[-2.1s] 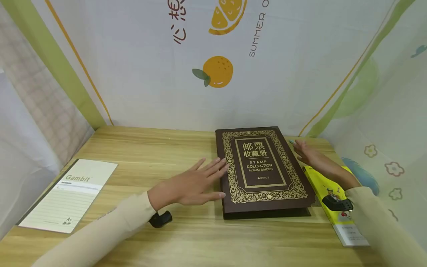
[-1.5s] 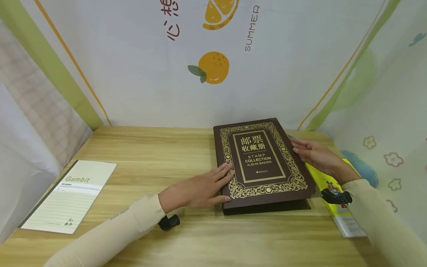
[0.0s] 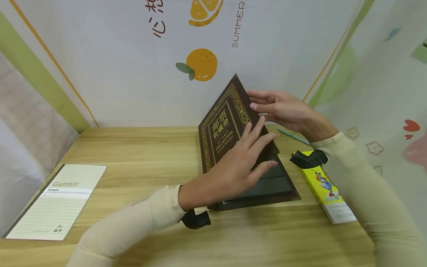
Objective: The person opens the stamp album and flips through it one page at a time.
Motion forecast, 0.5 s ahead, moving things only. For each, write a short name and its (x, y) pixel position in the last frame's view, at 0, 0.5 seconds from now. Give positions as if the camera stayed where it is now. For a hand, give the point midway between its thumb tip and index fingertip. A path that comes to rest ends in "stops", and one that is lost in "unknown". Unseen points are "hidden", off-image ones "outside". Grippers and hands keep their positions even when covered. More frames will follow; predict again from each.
left hand: (279, 148) (250, 152)
right hand: (249, 97) (240, 112)

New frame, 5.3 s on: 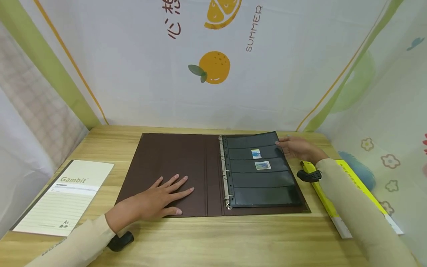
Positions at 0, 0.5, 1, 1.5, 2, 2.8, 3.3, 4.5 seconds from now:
right hand: (278, 141) (287, 157) (289, 138) (276, 126) (257, 119) (236, 129) (253, 181) (272, 139)

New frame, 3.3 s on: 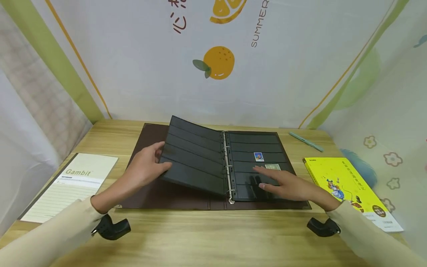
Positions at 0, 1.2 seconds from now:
left hand: (168, 153) (196, 181)
right hand: (256, 177) (275, 136)

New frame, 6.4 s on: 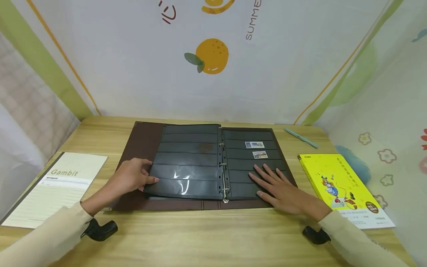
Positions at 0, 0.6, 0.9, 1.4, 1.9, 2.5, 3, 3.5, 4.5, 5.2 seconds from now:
left hand: (153, 172) (153, 174) (154, 173) (151, 174) (151, 180) (196, 186) unknown

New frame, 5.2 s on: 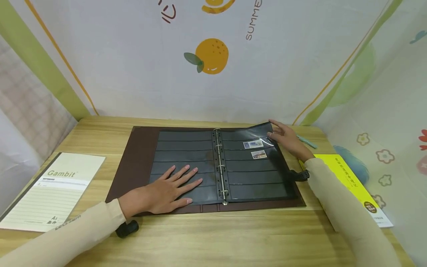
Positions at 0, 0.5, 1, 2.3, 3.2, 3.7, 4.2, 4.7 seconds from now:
right hand: (269, 128) (283, 152) (283, 137) (253, 115) (236, 167) (244, 191) (242, 194) (242, 194)

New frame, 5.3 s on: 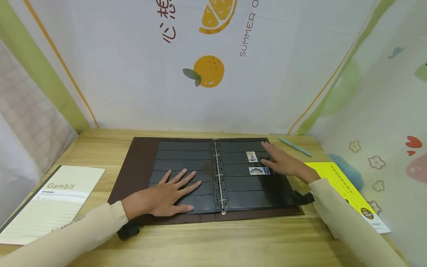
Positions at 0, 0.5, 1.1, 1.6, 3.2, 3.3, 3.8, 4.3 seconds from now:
right hand: (261, 153) (267, 142) (269, 137) (266, 138) unknown

